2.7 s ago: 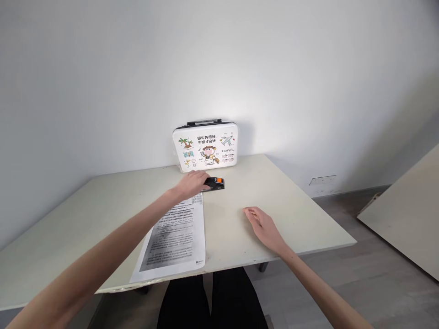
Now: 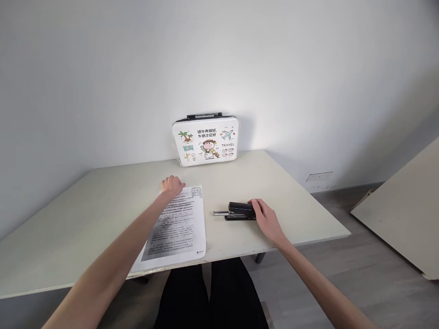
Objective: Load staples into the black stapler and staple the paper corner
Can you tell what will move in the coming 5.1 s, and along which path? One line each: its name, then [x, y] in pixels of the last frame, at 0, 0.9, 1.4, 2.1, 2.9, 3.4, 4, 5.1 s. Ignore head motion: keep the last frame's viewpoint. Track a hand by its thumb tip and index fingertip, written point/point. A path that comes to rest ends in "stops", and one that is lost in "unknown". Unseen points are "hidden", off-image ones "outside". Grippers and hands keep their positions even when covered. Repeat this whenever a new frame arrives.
printed paper sheets: [173, 227] [173, 227] [173, 227] [173, 227] [173, 227] [173, 227] [176, 225] [200, 251]
left hand: [187, 183]/[182, 186] [202, 210]/[217, 208] [213, 213]/[212, 218] [215, 216]/[215, 214] [230, 225]/[220, 220] [238, 224]/[228, 222] [191, 190]/[189, 188] [219, 205]/[217, 199]
right hand: [254, 201]/[246, 204] [255, 200]/[248, 205] [255, 200]/[249, 205] [256, 201]/[249, 205] [245, 212]/[247, 209] [246, 214]/[248, 210] [243, 215]/[246, 212] [242, 213]/[244, 213]

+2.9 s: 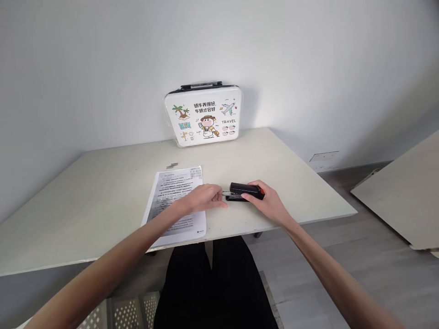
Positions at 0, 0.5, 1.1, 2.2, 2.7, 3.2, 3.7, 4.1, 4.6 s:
black stapler with orange button: [245, 192] [248, 194] [243, 194] [243, 196] [240, 196] stops
printed paper sheets: [175, 205] [175, 205] [174, 207] [199, 232] [197, 236] stops
left hand: [228, 207]/[219, 202] [237, 205]/[226, 204] [187, 172]/[185, 170] [217, 187]/[215, 181] [220, 222]/[229, 207] stops
right hand: [244, 194]/[246, 190] [246, 195]/[248, 191] [243, 196]/[245, 193] [242, 195]/[244, 194] [228, 175]/[230, 186] [225, 177]/[227, 186] [224, 180]/[227, 188] [224, 182]/[226, 189] [226, 184]/[226, 189]

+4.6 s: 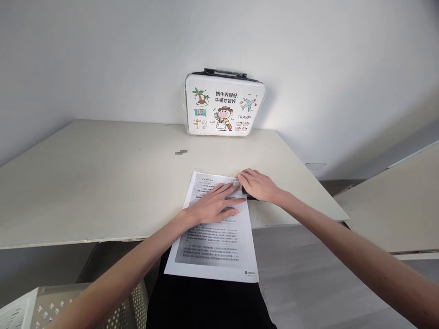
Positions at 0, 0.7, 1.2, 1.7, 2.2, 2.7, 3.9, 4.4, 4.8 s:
black stapler with orange button: [251, 193] [256, 190] [263, 188] [280, 186] [306, 192] [241, 193] [223, 192] [228, 203] [232, 197]
printed paper sheets: [212, 223] [208, 224] [202, 220] [237, 196] [280, 169] [277, 174] stops
right hand: [242, 177]/[238, 182] [254, 176]/[246, 181] [263, 192]/[263, 190] [280, 191]/[278, 188] [305, 198]/[303, 194] [240, 197]/[242, 195] [228, 199]/[229, 194] [241, 208]/[226, 208] [243, 205]/[229, 205]

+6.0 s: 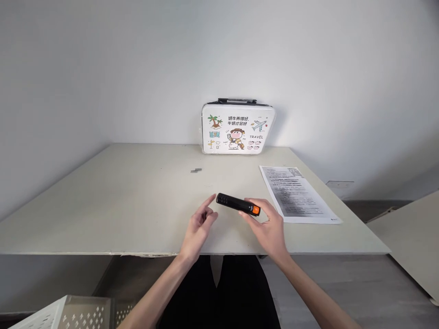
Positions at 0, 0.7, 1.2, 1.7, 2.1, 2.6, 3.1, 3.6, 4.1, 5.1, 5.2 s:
black stapler with orange button: [238, 205] [188, 175] [194, 169] [194, 169] [194, 169] [194, 169] [194, 169] [194, 169] [194, 169] [194, 165] [202, 164]
printed paper sheets: [296, 193] [296, 193] [296, 193] [296, 193] [296, 193] [293, 189] [296, 192] [239, 215] [206, 218] [215, 218] [215, 218]
strip of metal staples: [194, 213] [177, 219] [224, 215] [336, 197] stops
left hand: [217, 211]/[217, 200] [176, 206]/[179, 203] [222, 204]/[231, 201] [205, 201]/[202, 204] [198, 202]/[198, 204] [205, 205]/[205, 199] [202, 185]/[202, 178] [210, 196]/[206, 184] [184, 201]/[183, 188] [191, 166]/[189, 162] [198, 165]/[195, 160]
right hand: [243, 211]/[245, 203] [196, 180]/[200, 173] [224, 219]/[218, 214] [336, 199]/[336, 196] [344, 202]/[343, 200] [308, 204]/[306, 194] [294, 208]/[292, 196] [241, 235]/[236, 217] [276, 213]/[269, 209] [289, 207]/[280, 211] [289, 208]/[280, 211]

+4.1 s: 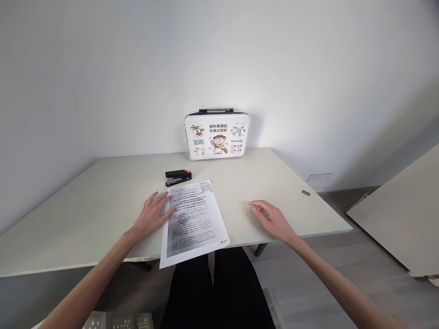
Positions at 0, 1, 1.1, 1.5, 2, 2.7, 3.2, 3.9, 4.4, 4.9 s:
black stapler with orange button: [178, 177] [181, 174] [187, 172] [240, 199] [247, 208] stops
printed paper sheets: [193, 220] [194, 216] [194, 216] [194, 216] [194, 216] [194, 216] [194, 216] [176, 217] [171, 218] [171, 218]
strip of metal staples: hidden hidden hidden [184, 175] [184, 175] [184, 175] [184, 175] [184, 175] [184, 175] [174, 178]
left hand: [174, 208]/[173, 197] [179, 175]/[177, 172] [184, 174]/[182, 169] [236, 200]/[233, 194] [237, 218]/[235, 196] [236, 215]/[234, 211] [231, 212]/[228, 210] [207, 225]/[206, 202] [181, 177]/[180, 175] [174, 178]/[171, 181]
right hand: [254, 209]/[249, 206] [265, 203]/[260, 207] [265, 203]/[260, 207] [266, 201]/[261, 206] [264, 201]/[257, 205] [264, 199]/[258, 208] [254, 211]/[254, 204] stops

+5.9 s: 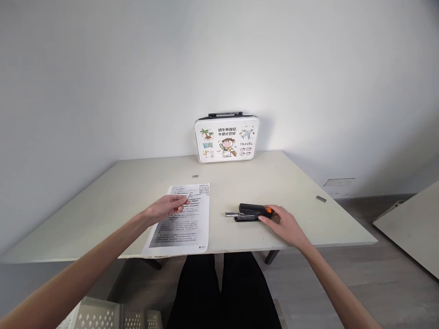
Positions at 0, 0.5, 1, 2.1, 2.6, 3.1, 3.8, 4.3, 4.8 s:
strip of metal staples: [188, 196] [191, 202] [192, 207] [228, 200] [230, 198] [235, 206] stops
left hand: [188, 199]/[184, 210] [192, 205]/[193, 205] [193, 209]/[190, 207] [229, 201]/[228, 201] [228, 199]/[229, 199] [235, 208]/[235, 209] [236, 210]/[234, 211] stops

